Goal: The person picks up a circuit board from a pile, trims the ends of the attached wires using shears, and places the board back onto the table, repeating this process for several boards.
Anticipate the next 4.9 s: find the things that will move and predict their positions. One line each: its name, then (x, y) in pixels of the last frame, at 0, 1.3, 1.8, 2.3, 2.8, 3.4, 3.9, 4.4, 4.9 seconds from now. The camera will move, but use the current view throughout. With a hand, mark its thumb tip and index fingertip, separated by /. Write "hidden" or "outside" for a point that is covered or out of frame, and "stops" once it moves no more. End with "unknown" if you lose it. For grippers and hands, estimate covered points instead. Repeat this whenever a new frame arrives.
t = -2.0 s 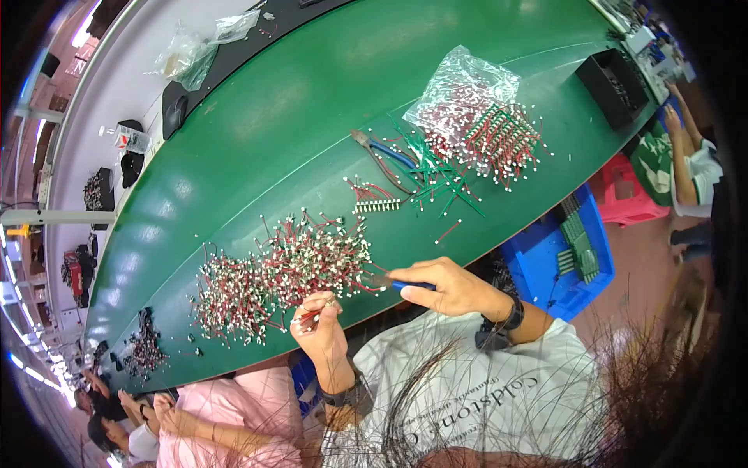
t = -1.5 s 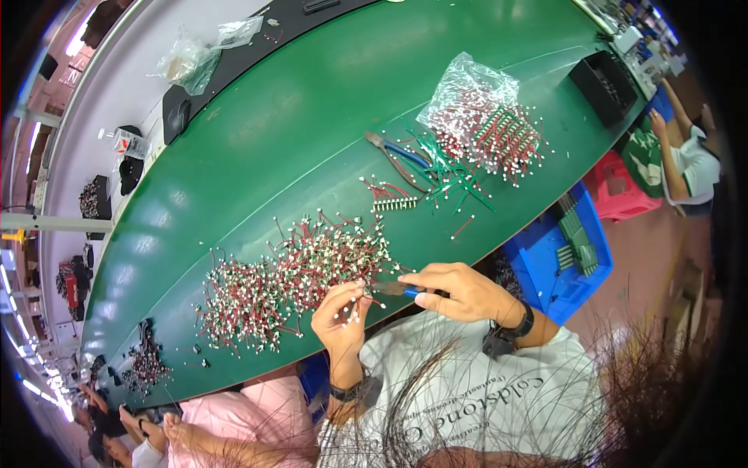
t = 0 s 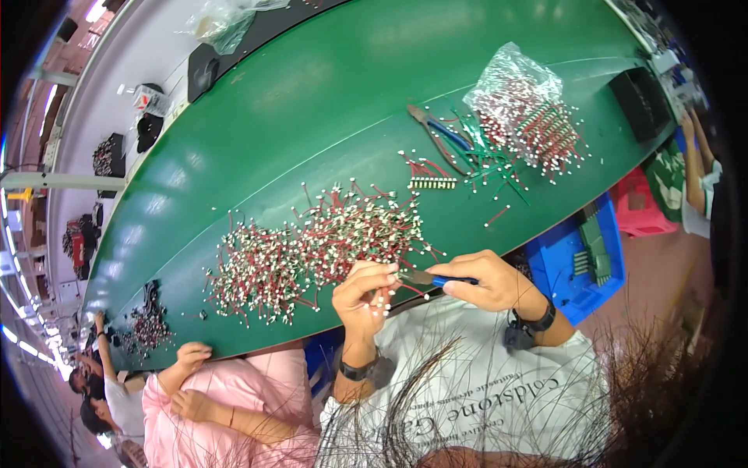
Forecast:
blue-handled shears: (436, 280) (434, 278) (434, 281) (442, 268) (439, 282) (438, 284) (444, 263) (434, 277) (435, 279)
circuit board strip with red wires: (385, 284) (387, 283) (387, 285) (377, 278) (387, 285) (389, 285) (366, 278) (389, 279) (390, 283)
left hand: (400, 281)/(392, 277) (392, 279)/(391, 273) (396, 282)/(392, 278) (387, 283)/(379, 275) (400, 285)/(390, 278) (402, 286)/(393, 279) (379, 280)/(370, 273) (396, 278)/(392, 269) (395, 280)/(391, 272)

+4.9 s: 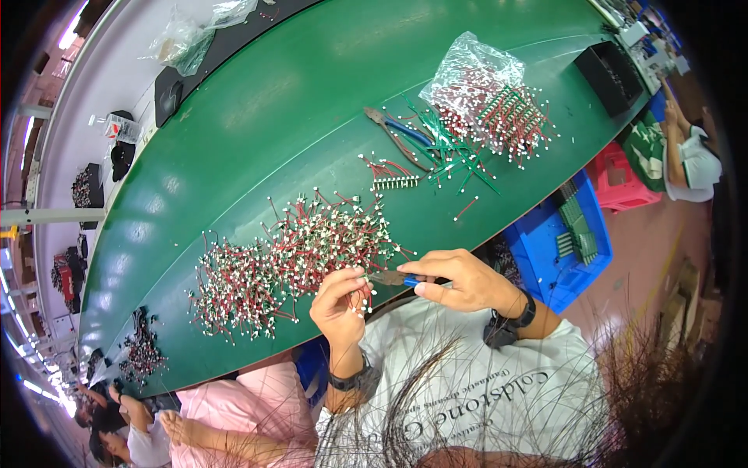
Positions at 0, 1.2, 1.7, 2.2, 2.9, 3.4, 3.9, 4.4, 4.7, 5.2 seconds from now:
blue-handled shears: (407, 280) (405, 280) (411, 270) (413, 270) (406, 282) (409, 281) (404, 279) (406, 284) (421, 251) (404, 283)
circuit board strip with red wires: (361, 288) (360, 285) (343, 288) (351, 282) (361, 289) (349, 288) (359, 282) (356, 286) (347, 283) (363, 286)
left hand: (366, 285)/(362, 277) (369, 282)/(360, 277) (359, 283)/(349, 276) (359, 283)/(350, 273) (368, 281)/(360, 283) (362, 293)/(353, 287) (360, 279)/(353, 272) (368, 285)/(357, 282) (353, 280)/(343, 271) (366, 282)/(361, 280)
right hand: (421, 291)/(405, 269) (418, 290)/(404, 268) (422, 276)/(406, 260) (427, 279)/(413, 253) (422, 295)/(405, 269) (422, 293)/(404, 281) (418, 289)/(404, 266) (420, 289)/(401, 278) (429, 262)/(421, 237) (419, 293)/(403, 273)

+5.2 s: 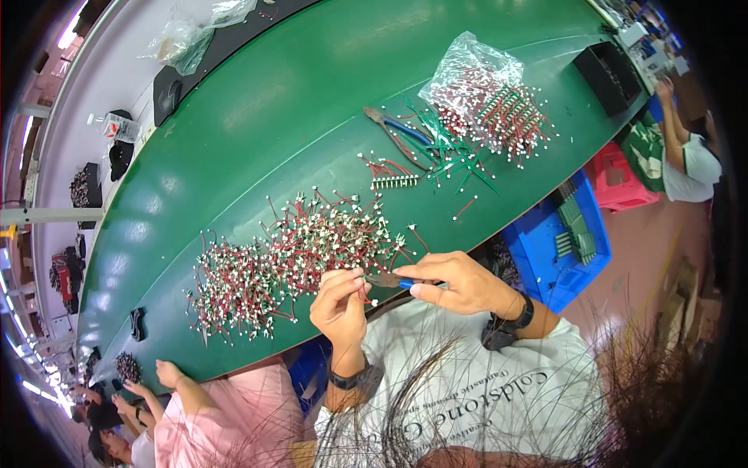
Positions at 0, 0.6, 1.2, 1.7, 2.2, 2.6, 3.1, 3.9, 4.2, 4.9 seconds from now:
blue-handled shears: (403, 282) (409, 285) (438, 241) (467, 212) (495, 207) (477, 217) (471, 219) (412, 264) (402, 275) (427, 218)
circuit board strip with red wires: (394, 180) (394, 180) (394, 180) (408, 181) (426, 182) (431, 234) (416, 245) (345, 289) (342, 285) (403, 264)
left hand: (365, 281)/(361, 280) (371, 289)/(360, 284) (351, 251)/(333, 238) (389, 193)/(390, 185) (420, 183)/(413, 174) (438, 254)/(433, 246) (392, 267)/(349, 251) (365, 287)/(353, 274) (357, 282)/(347, 271) (434, 303)/(380, 220)
right hand: (419, 292)/(402, 272) (422, 291)/(404, 275) (438, 256)/(437, 221) (452, 217)/(462, 195) (480, 207)/(487, 188) (457, 225)/(457, 198) (454, 227)/(453, 208) (407, 282)/(396, 252) (407, 295)/(401, 265) (414, 235)/(413, 205)

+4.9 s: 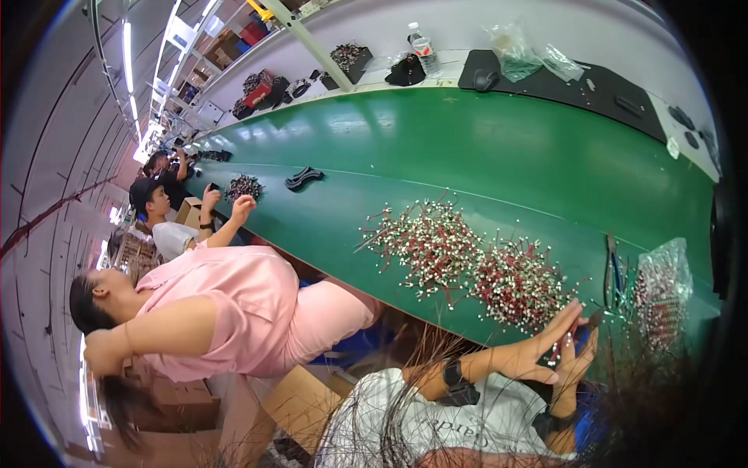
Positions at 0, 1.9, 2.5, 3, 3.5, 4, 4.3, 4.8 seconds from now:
blue-handled shears: (583, 333) (551, 349) (551, 348) (562, 350) (556, 347) (555, 355) (578, 339) (553, 348)
circuit board strip with red wires: (563, 342) (528, 321) (530, 322) (525, 309) (533, 318) (530, 325) (533, 312) (528, 320)
left hand: (552, 382)/(577, 305) (529, 325)/(535, 315) (525, 324)/(537, 320) (531, 322)/(531, 310) (535, 321)/(539, 313) (537, 332)/(539, 323) (538, 320)/(543, 308) (524, 321)/(537, 317)
right hand: (568, 335)/(584, 318) (544, 363)/(554, 340) (546, 363)/(551, 346) (556, 359)/(559, 347) (553, 359)/(562, 339) (557, 359)/(549, 352) (572, 346)/(581, 332) (550, 358)/(556, 341)

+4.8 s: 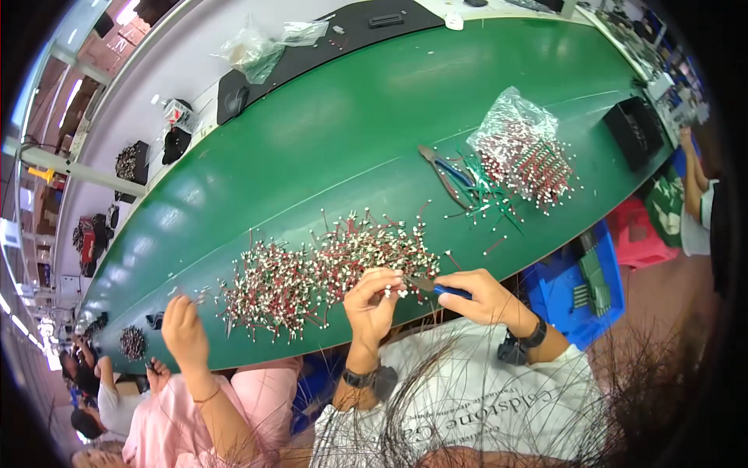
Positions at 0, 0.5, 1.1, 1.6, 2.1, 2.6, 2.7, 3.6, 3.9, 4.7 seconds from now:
blue-handled shears: (439, 289) (436, 290) (453, 287) (448, 261) (437, 289) (438, 293) (438, 294) (437, 290) (438, 291) (445, 277)
circuit board strip with red wires: (395, 287) (396, 288) (408, 286) (371, 282) (397, 288) (399, 292) (399, 293) (398, 285) (398, 287) (381, 280)
left hand: (393, 289)/(399, 279) (393, 288)/(398, 281) (415, 281)/(416, 279) (386, 277)/(381, 271) (401, 286)/(398, 280) (395, 293)/(398, 285) (397, 293)/(398, 287) (400, 285)/(394, 279) (398, 287)/(393, 281) (387, 282)/(380, 276)
right hand: (443, 300)/(438, 281) (442, 302)/(437, 288) (457, 295)/(449, 292) (453, 272)/(450, 250) (443, 302)/(437, 282) (443, 306)/(438, 291) (443, 307)/(437, 294) (443, 304)/(439, 280) (443, 306)/(439, 283) (449, 287)/(447, 276)

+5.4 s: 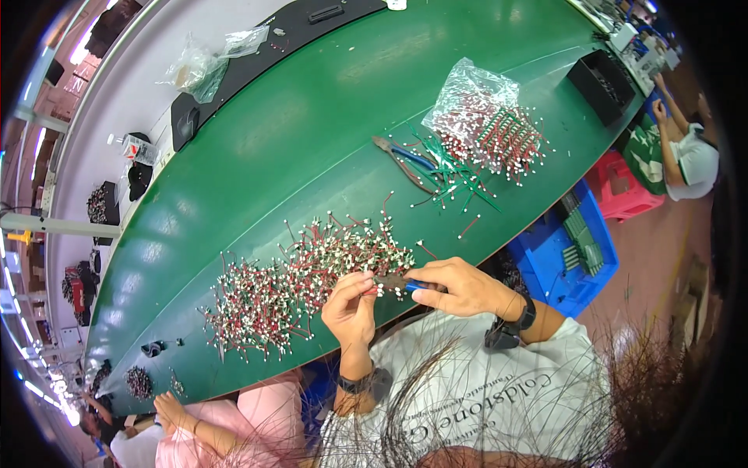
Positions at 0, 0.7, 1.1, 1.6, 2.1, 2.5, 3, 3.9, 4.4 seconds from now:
blue-handled shears: (411, 284) (418, 272) (411, 284) (419, 263) (409, 286) (410, 286) (410, 293) (411, 287) (413, 294)
circuit board strip with red wires: (373, 284) (365, 278) (373, 286) (356, 280) (373, 285) stops
left hand: (375, 286)/(368, 279) (369, 284)/(360, 276) (377, 288)/(369, 283) (362, 289)/(352, 278) (374, 287)/(367, 282) (374, 288)/(366, 284) (370, 293)/(362, 286) (377, 288)/(368, 282) (377, 295)/(368, 291)
right hand: (419, 298)/(409, 278) (423, 286)/(420, 260) (419, 298)/(410, 279) (424, 279)/(420, 256) (417, 298)/(408, 277) (418, 299)/(409, 279) (419, 299)/(410, 293) (421, 302)/(413, 277) (422, 300)/(411, 295)

